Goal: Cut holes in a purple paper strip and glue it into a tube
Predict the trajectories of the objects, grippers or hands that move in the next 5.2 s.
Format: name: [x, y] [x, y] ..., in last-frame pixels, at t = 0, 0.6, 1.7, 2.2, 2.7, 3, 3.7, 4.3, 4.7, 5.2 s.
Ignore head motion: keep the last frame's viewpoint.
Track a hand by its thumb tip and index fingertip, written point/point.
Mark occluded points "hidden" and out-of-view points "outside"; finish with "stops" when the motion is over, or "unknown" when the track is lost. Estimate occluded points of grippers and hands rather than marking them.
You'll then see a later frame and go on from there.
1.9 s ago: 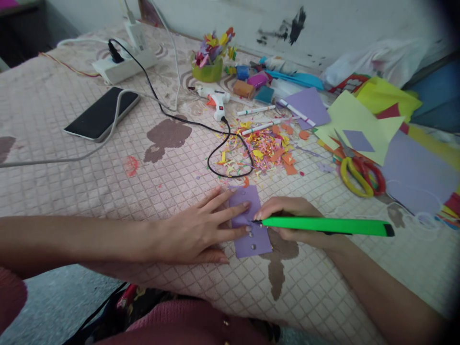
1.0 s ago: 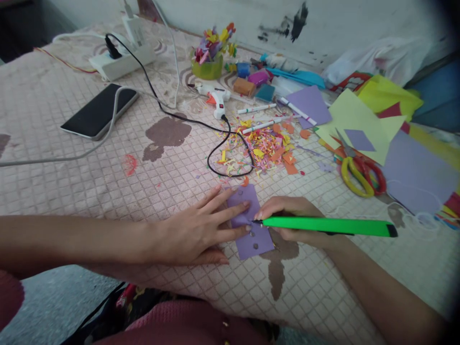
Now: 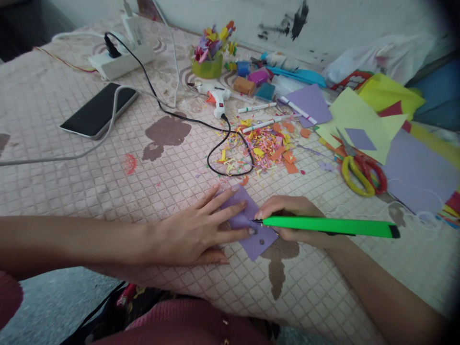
green utility knife: [327, 225] [327, 227] [328, 228] [329, 230] [330, 231] [333, 239] [333, 244] [330, 239] stops
left hand: [226, 260]/[251, 233] [227, 259]/[251, 233] [228, 260]/[250, 232] [227, 259]/[251, 234] [228, 260]/[249, 235] [228, 260]/[250, 233] [228, 261]/[251, 234] [228, 263]/[249, 230] [227, 262]/[247, 231] [225, 263]/[244, 222]

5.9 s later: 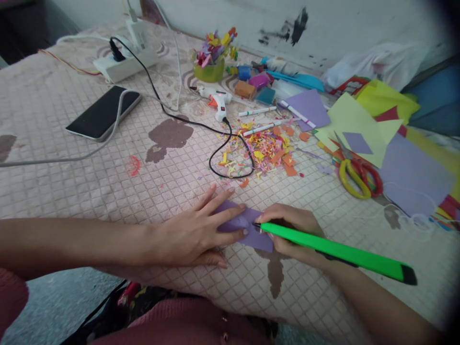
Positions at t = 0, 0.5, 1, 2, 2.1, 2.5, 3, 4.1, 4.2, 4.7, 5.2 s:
purple paper strip: [244, 225] [245, 226] [251, 226] [253, 204] [253, 205] [252, 207] [250, 209] [248, 210] stops
green utility knife: [333, 248] [341, 224] [329, 226] [309, 229] [310, 231] [311, 234] [310, 236] [325, 238] [326, 237] [316, 240] [315, 241]
left hand: [226, 266]/[247, 236] [231, 254]/[249, 220] [244, 238]/[257, 207] [253, 203]/[261, 174] [257, 205]/[264, 176] [259, 214]/[272, 193] [260, 214]/[267, 195] [258, 213]/[261, 199] [257, 213]/[262, 198] [258, 214]/[265, 199] [262, 212]/[266, 198]
right hand: [269, 228]/[260, 226] [282, 211]/[280, 202] unknown

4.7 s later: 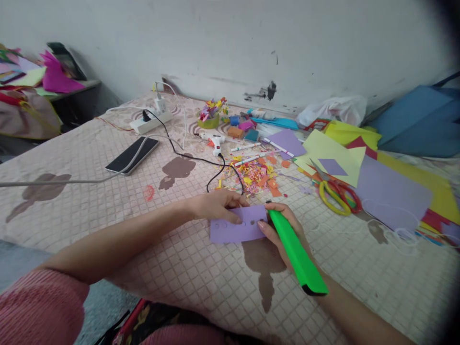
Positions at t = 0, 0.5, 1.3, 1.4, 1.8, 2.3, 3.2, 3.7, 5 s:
purple paper strip: [239, 224] [237, 225] [236, 226] [236, 226] [235, 227] [234, 229] stops
left hand: [245, 228]/[252, 216] [248, 226]/[253, 215] [247, 222]/[256, 219] [247, 222]/[256, 220] [251, 230]/[251, 217] [248, 224]/[253, 218] [256, 233]/[248, 222] [251, 224]/[251, 222] [244, 230]/[249, 223]

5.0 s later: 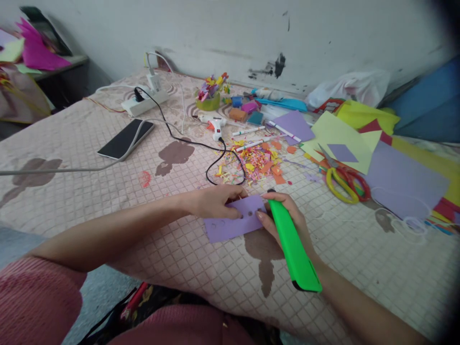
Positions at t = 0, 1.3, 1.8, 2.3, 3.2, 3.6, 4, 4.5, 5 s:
purple paper strip: [234, 218] [235, 218] [236, 218] [235, 217] [236, 217] [236, 217] [245, 220] [258, 239] [260, 242]
green utility knife: [291, 242] [291, 242] [292, 242] [291, 241] [291, 242] [292, 241] [306, 239] [322, 238] [322, 236]
left hand: [245, 218]/[250, 210] [249, 227]/[245, 212] [243, 221]/[245, 211] [247, 221]/[244, 209] [241, 216]/[246, 208] [242, 207]/[247, 205] [227, 184]/[231, 182] [244, 207]/[242, 192] [247, 198]/[248, 179]
right hand: [259, 213]/[262, 201] [259, 214]/[263, 201] [258, 214]/[263, 201] [259, 213]/[263, 201] [259, 212]/[263, 201] [259, 212]/[263, 201] [269, 211]/[271, 200] [274, 215]/[274, 203] [275, 214]/[274, 202]

